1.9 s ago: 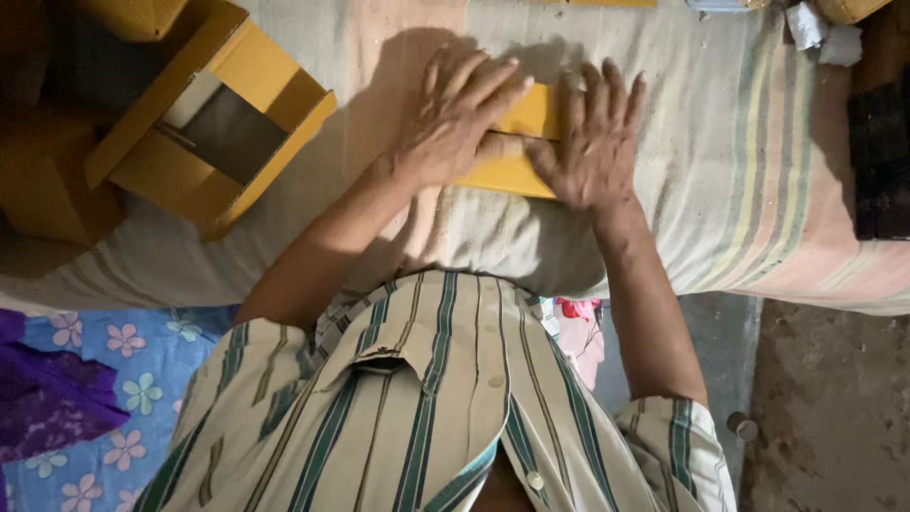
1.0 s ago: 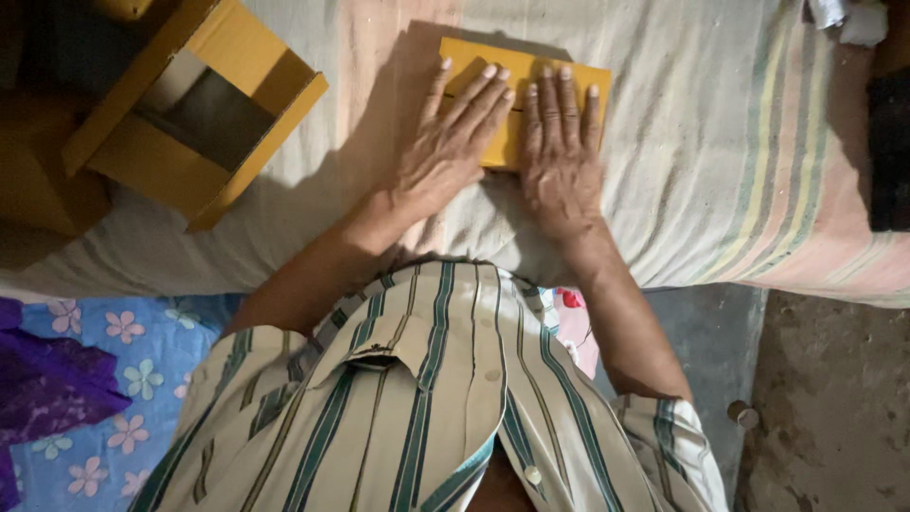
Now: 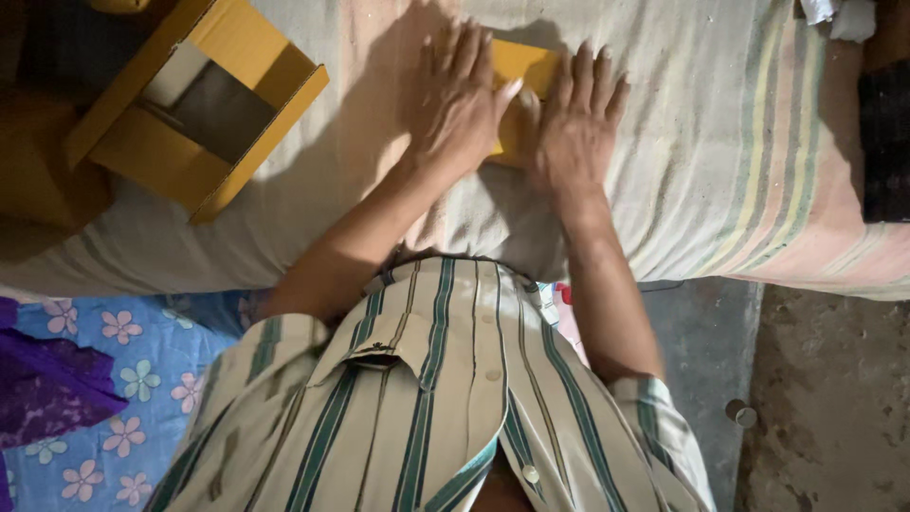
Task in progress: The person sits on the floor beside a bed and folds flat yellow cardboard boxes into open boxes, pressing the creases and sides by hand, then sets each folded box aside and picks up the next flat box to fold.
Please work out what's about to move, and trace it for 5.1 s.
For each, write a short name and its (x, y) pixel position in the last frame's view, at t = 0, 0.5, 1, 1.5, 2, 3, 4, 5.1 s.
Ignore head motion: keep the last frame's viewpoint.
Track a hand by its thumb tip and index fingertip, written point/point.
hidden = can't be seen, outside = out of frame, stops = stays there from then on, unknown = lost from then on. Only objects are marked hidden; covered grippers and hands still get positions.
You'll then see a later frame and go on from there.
left hand: (514, 84)/(480, 28) (517, 67)/(470, 47) (494, 60)/(472, 51) (488, 73)/(473, 32) (507, 104)/(459, 36) (494, 42)/(492, 26) (494, 48)/(483, 40) (451, 156)/(442, 64)
right hand: (528, 94)/(570, 51) (542, 77)/(583, 54) (552, 71)/(582, 56) (559, 83)/(595, 38) (544, 102)/(596, 58) (518, 67)/(526, 48) (517, 50)/(524, 51) (522, 173)/(589, 86)

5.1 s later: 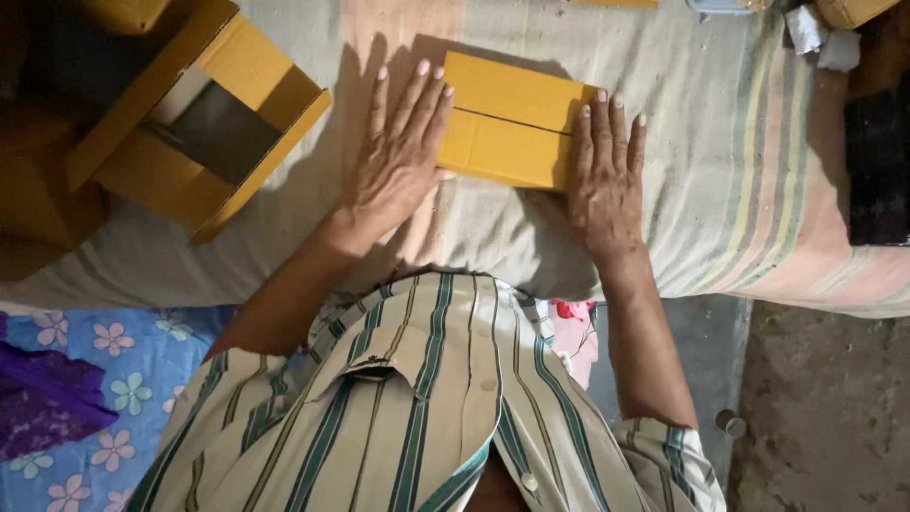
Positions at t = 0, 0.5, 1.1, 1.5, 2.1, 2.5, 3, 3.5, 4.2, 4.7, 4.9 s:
yellow cardboard box: (512, 122) (517, 122) (517, 123) (513, 122) (515, 124) (541, 131) outside hidden hidden hidden hidden
yellow cardboard box: outside outside outside outside outside outside outside outside outside outside (527, 79)
left hand: (449, 172)/(441, 83) (485, 173)/(463, 85) (479, 104)/(484, 53) (509, 96)/(486, 59) (498, 90)/(451, 39) (485, 135)/(450, 59) outside unknown
right hand: (519, 190)/(586, 107) (524, 168)/(593, 100) (551, 119)/(575, 72) (539, 113)/(572, 79) (543, 96)/(577, 82) (606, 138)/(629, 101) (575, 150)/(607, 106) (566, 156)/(600, 112) (621, 7)/outside outside (640, 129)/(668, 121)

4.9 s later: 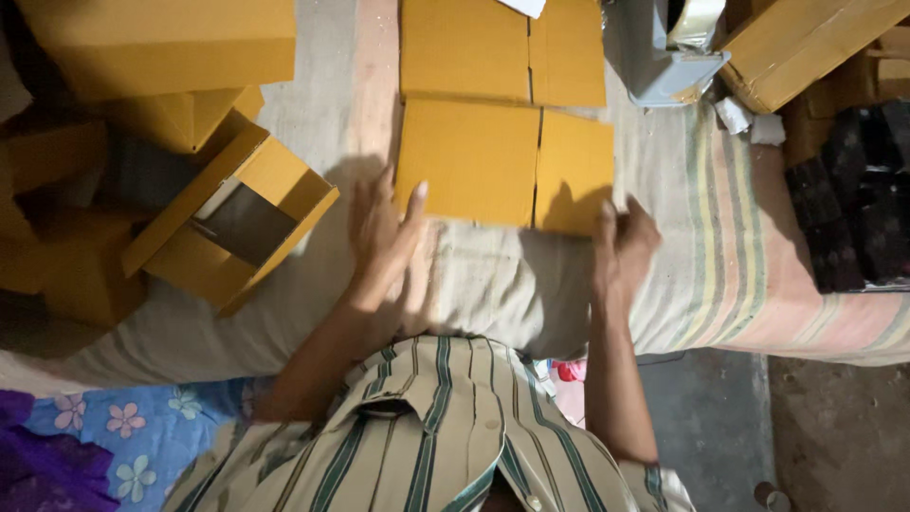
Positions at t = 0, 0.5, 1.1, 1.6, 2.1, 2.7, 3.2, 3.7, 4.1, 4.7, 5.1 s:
yellow cardboard box: (505, 166) (505, 187) (528, 226) (526, 208) (517, 220) (522, 215) (517, 200) (522, 187) stops
left hand: (423, 179)/(389, 151) (429, 165)/(404, 137) (451, 187)/(442, 137) (508, 206)/(492, 147) (465, 242)/(434, 176) (485, 240)/(484, 178) (474, 212)/(488, 181) (472, 169)/(439, 127) (469, 178)/(455, 100) (488, 210)/(480, 165) (496, 192)/(478, 155)
right hand: (608, 201)/(634, 193) (609, 187)/(614, 185) (622, 195)/(617, 150) (614, 212)/(634, 175) (635, 166)/(642, 146) (573, 205)/(599, 145) (650, 172)/(614, 129) (590, 194)/(624, 164) (596, 189)/(654, 150) (466, 162)/(493, 111) (575, 160)/(595, 131)

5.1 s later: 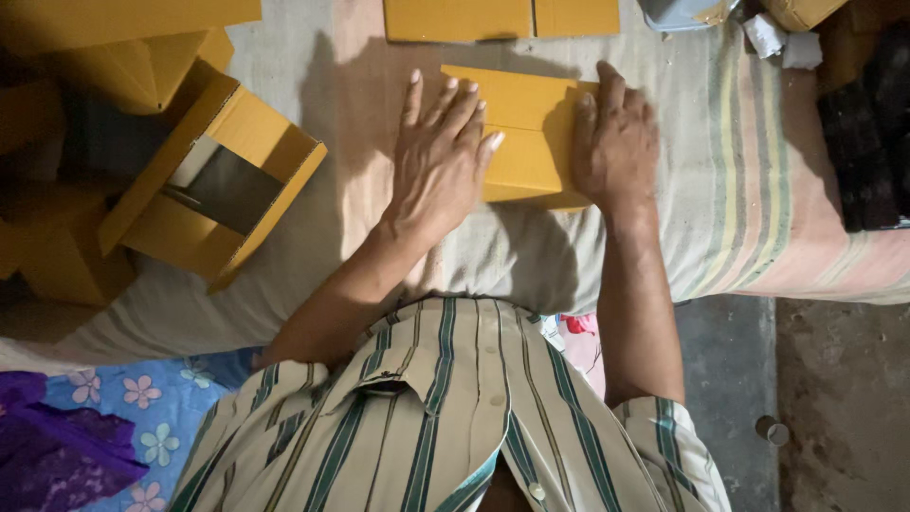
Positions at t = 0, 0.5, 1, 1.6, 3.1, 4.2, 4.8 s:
yellow cardboard box: (523, 132) (518, 133) (521, 134) (526, 138) (535, 133) (522, 151) (525, 144)
left hand: (498, 140)/(476, 99) (576, 94)/(565, 79) (519, 75)/(499, 58) (515, 83)/(505, 82) (493, 71)/(492, 38) (498, 203)/(507, 118) (473, 206)/(470, 126)
right hand: (585, 98)/(607, 64) (597, 97)/(609, 68) (590, 94)/(596, 74) (554, 91)/(563, 78) (585, 77)/(590, 76) (517, 163)/(543, 105) (542, 200)/(559, 170)

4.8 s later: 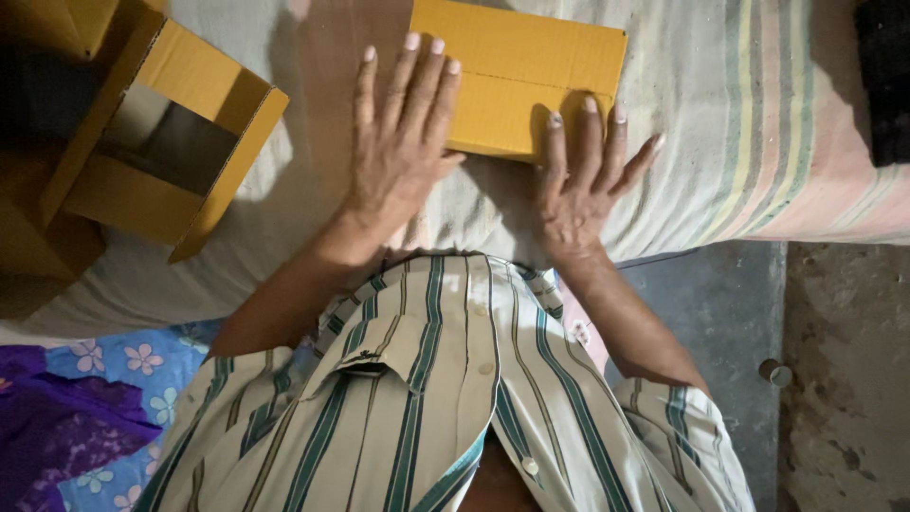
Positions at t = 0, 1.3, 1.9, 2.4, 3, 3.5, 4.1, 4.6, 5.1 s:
yellow cardboard box: (515, 81) (522, 80) (512, 78) (508, 80) (517, 73) (516, 81) (505, 78) (507, 65) (504, 64)
left hand: (462, 155)/(451, 63) (502, 32)/outside (450, 18)/outside (480, 30)/(469, 10) (500, 51)/outside (449, 101)/(407, 26) (475, 170)/(472, 105) (454, 133)/(459, 84) (458, 138)/(454, 61)
right hand: (535, 145)/(552, 109) (557, 43)/outside (573, 47)/outside (549, 33)/(567, 16) (521, 50)/outside (583, 107)/(631, 25) (489, 140)/(534, 74) (519, 134)/(521, 92) (554, 138)/(547, 91)

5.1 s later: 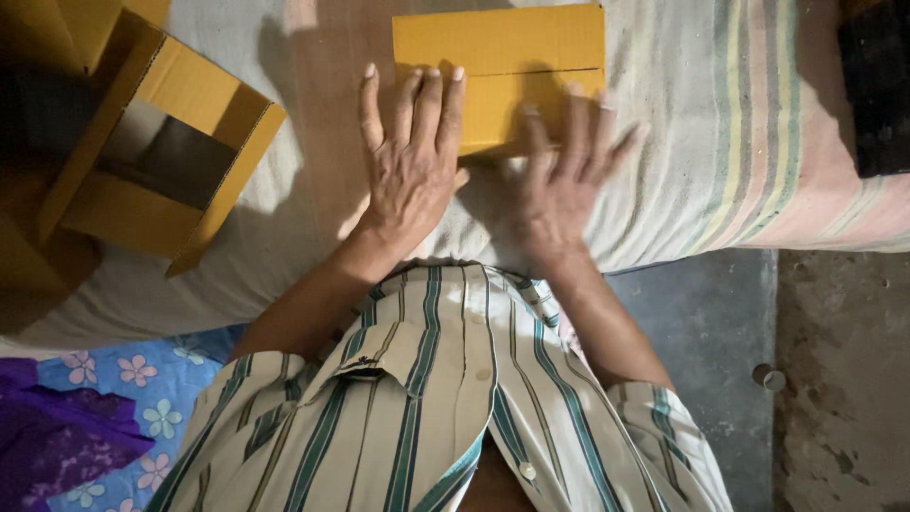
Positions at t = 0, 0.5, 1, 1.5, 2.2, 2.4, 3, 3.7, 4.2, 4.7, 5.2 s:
left hand: (455, 149)/(450, 75) (478, 124)/(439, 76) (450, 30)/(430, 17) (459, 24)/(430, 1) (442, 27)/outside (454, 34)/outside (485, 37)/(474, 21) (362, 38)/(392, 5) (431, 163)/(403, 99) (454, 86)/(418, 44) (439, 72)/(405, 18)
right hand: (549, 149)/(541, 105) (541, 139)/(580, 91) (532, 33)/(549, 19) (545, 26)/outside (563, 31)/outside (552, 33)/outside (500, 21)/(511, 15) (670, 86)/(619, 23) (561, 157)/(581, 97) (575, 54)/(623, 10) (584, 82)/(587, 24)

